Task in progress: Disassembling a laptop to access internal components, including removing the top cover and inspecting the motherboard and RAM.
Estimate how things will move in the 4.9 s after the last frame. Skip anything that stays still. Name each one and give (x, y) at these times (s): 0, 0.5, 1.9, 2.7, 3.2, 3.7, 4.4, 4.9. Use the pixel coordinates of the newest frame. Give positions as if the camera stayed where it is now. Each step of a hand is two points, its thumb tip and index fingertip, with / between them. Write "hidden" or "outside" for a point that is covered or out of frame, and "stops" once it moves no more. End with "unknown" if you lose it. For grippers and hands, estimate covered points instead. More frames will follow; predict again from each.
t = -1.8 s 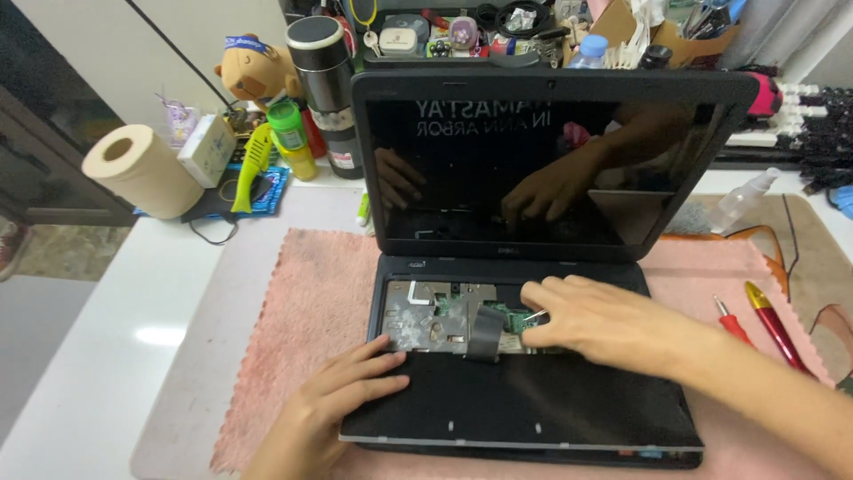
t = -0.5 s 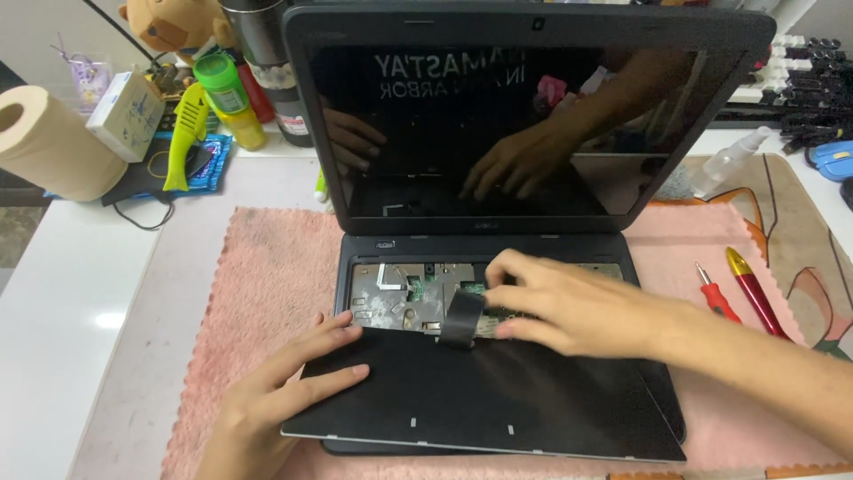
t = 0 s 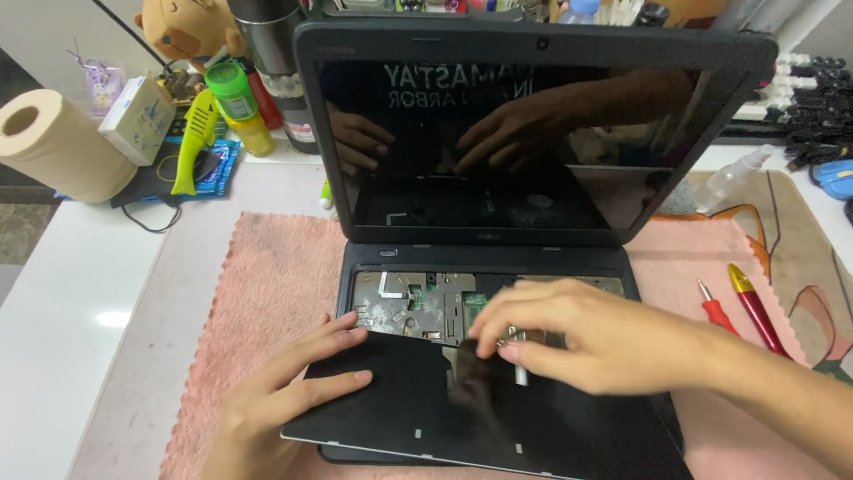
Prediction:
black laptop keyboard: (482, 407) (618, 400) outside outside stops
thin silver precision screwdriver: (510, 339) (652, 381) hidden (562, 285) (558, 288) (555, 291) (553, 292) (544, 286)
left hand: (379, 436)/(375, 374) (457, 391)/(502, 366) unknown
right hand: (501, 350)/(487, 361) (635, 468)/(607, 374) outside (544, 298)/(548, 285) (535, 296)/(546, 285) (530, 292)/(543, 286) (536, 295)/(533, 287) (542, 298)/(539, 268)

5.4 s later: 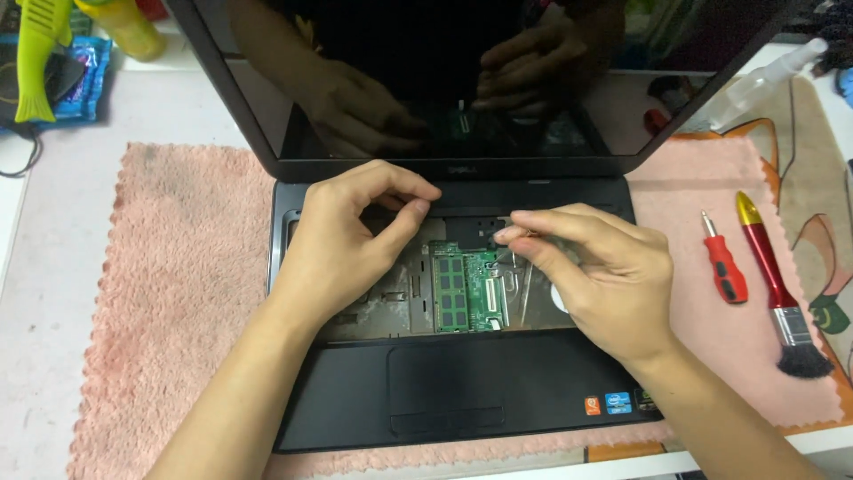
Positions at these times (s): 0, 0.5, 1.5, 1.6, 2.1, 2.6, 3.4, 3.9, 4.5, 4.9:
thin silver precision screwdriver: (504, 227) (527, 230) (516, 244) (510, 248) (505, 255) (500, 270) (540, 235) (550, 241) (520, 264) (517, 268)
left hand: (423, 202)/(438, 198) (425, 204)/(439, 202) (486, 282)/(483, 263) (483, 280)/(491, 260) (488, 278)/(494, 267) (493, 271)/(499, 261) (488, 264)/(479, 266) (454, 236)/(444, 238) (437, 212)/(443, 208) (434, 208)/(448, 204)
right hand: (509, 241)/(516, 218) (519, 244)/(523, 194) (512, 259)/(503, 244) (522, 249)/(503, 239) (521, 257)/(507, 234) (517, 275)/(494, 251) (565, 238)/(558, 208) (532, 255)/(548, 217) (504, 274)/(515, 254) (505, 273)/(507, 264)

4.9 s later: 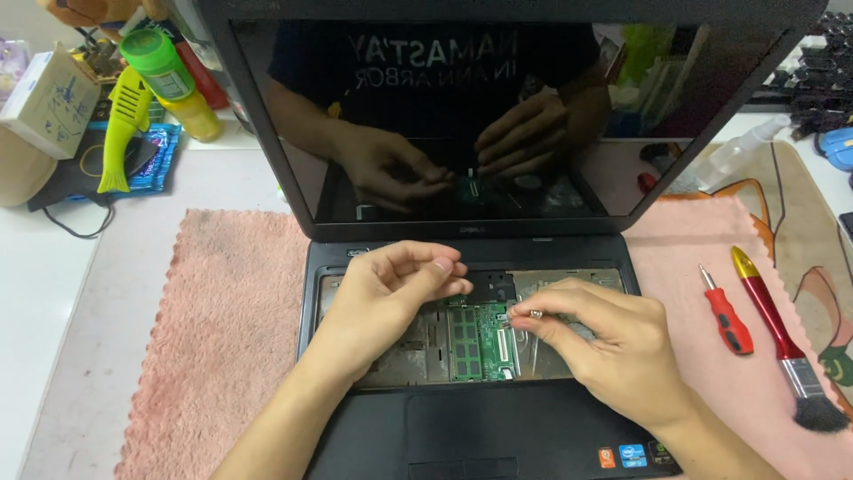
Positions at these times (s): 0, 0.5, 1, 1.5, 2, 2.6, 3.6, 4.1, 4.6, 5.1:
thin silver precision screwdriver: (525, 316) (513, 304) (505, 303) (507, 303) (508, 311) (509, 296) (518, 317) (525, 314) (662, 321) (669, 377)
left hand: (450, 262)/(463, 259) (410, 240)/(432, 243) (376, 227)/(394, 227) (457, 306)/(463, 300) (481, 336)/(477, 324) (495, 339)/(492, 319) (496, 331)/(483, 342) (507, 328)/(496, 331) (496, 318)/(482, 342) (537, 346)/(551, 368)
right hand: (515, 320)/(516, 312) (529, 306)/(512, 276) (528, 309)/(505, 286) (523, 304)/(504, 283) (508, 319)/(507, 292) (527, 302)/(507, 285) (531, 315)/(511, 273) (536, 312)/(525, 263) (674, 328)/(702, 268) (639, 396)/(622, 343)

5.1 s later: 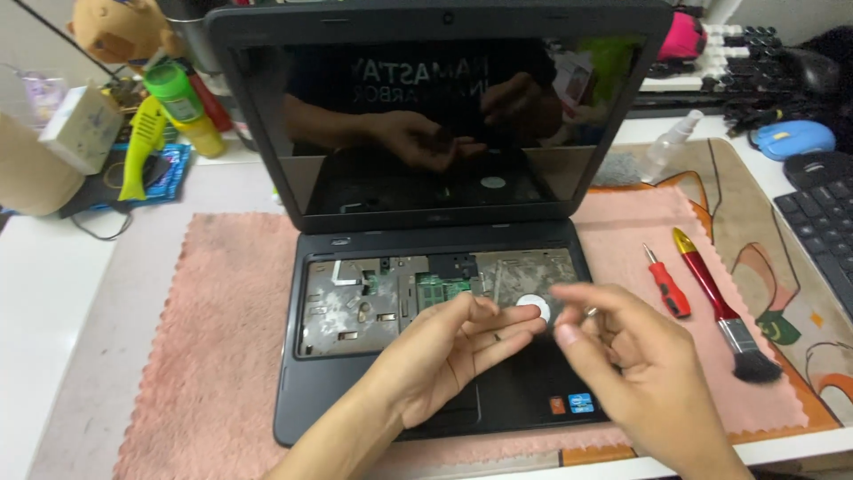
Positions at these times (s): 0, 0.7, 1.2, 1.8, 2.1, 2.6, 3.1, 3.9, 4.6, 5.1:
thin silver precision screwdriver: (586, 316) (586, 339) (616, 350) (610, 333) (700, 294) (715, 237) (706, 166) (584, 146) (507, 133) (514, 121)
black Dell laptop: (437, 225) (437, 225) (437, 225) (437, 225) (437, 225) (433, 222) (444, 266) (465, 269) (460, 264) (455, 266)
left hand: (485, 303)/(494, 318) (527, 288)/(583, 297) (554, 277)/(593, 284) (586, 293)/(606, 277) (444, 198)/(470, 192) (305, 211)/(314, 183) (293, 253)/(321, 235) (284, 258)/(311, 235) (286, 247)/(313, 232) (284, 249)/(313, 234)
right hand: (564, 334)/(551, 294) (568, 341)/(545, 315) (596, 342)/(577, 330) (609, 331)/(596, 338) (689, 301)/(676, 295) (700, 239)/(693, 236) (679, 170)/(679, 169) (474, 144)/(479, 150) (495, 140)/(492, 142) (507, 127)/(494, 122)

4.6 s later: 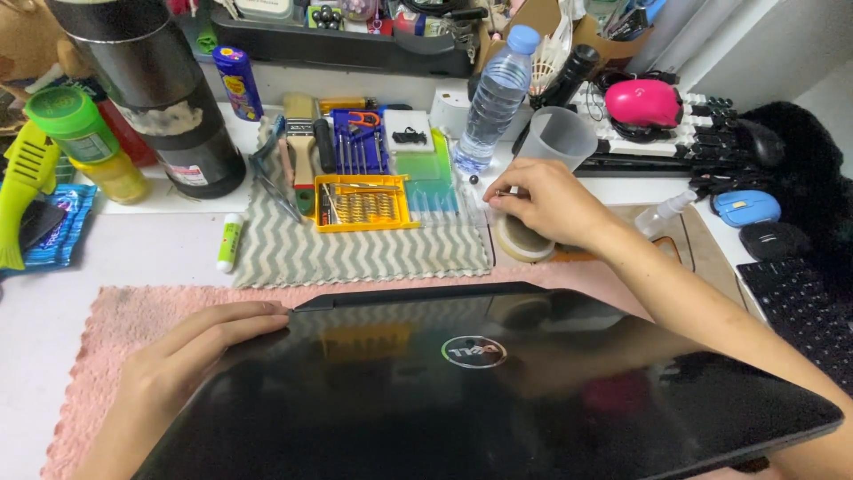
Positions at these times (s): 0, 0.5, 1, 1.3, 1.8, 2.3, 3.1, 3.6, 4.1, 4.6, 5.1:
thin silver precision screwdriver: (504, 193) (514, 183) hidden hidden hidden (623, 472) (504, 381) (474, 394) (476, 391) stops
black Dell laptop: (473, 369) (462, 367) (422, 374) (423, 311) (442, 338) stops
left hand: (250, 355)/(285, 329) (246, 355)/(284, 328) (219, 329)/(230, 337) (202, 265)/(240, 321) (231, 354)/(234, 311) outside outside/(461, 465) outside/(464, 465) stops
right hand: (491, 200)/(486, 200) (507, 190)/(491, 181) (459, 358)/(456, 293) outside/(561, 439) (657, 476)/(627, 453) outside/(602, 472) (486, 418)/(485, 385) (469, 429)/(456, 367) (467, 418)/(458, 362) (465, 416)/(457, 367) (467, 410)/(460, 360)

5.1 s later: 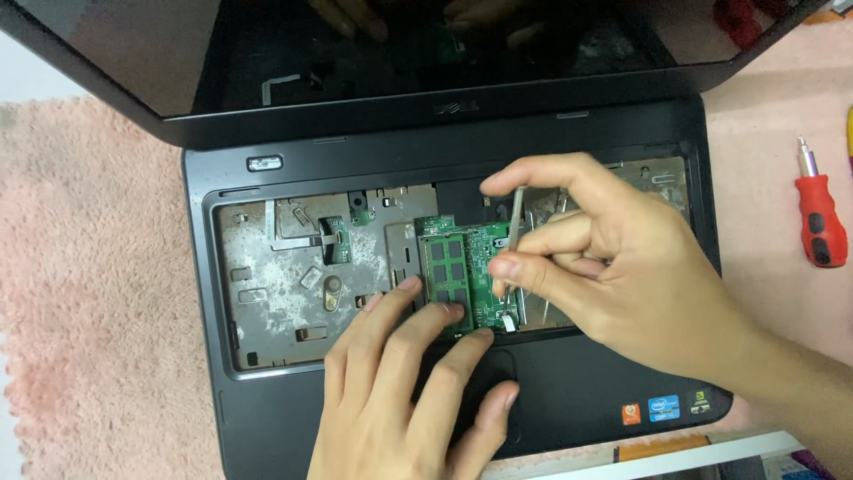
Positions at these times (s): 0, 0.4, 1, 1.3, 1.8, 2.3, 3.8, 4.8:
thin silver precision screwdriver: (513, 233) (593, 194) (583, 195) (581, 198) (580, 201) (579, 202) (576, 328) (446, 240)
left hand: (510, 383)/(485, 332) (572, 387)/(496, 315) (586, 393)/(474, 315) (586, 392)/(469, 299) (599, 401)/(464, 309) (595, 397)/(470, 309) (538, 413)/(489, 342) (376, 327)/(349, 320)
right hand: (497, 265)/(492, 196) (578, 199)/(596, 96) (569, 206)/(586, 104) (565, 209)/(575, 105) (561, 213)/(573, 108) (559, 214)/(570, 108) (550, 341)/(566, 339) (439, 258)/(412, 222)

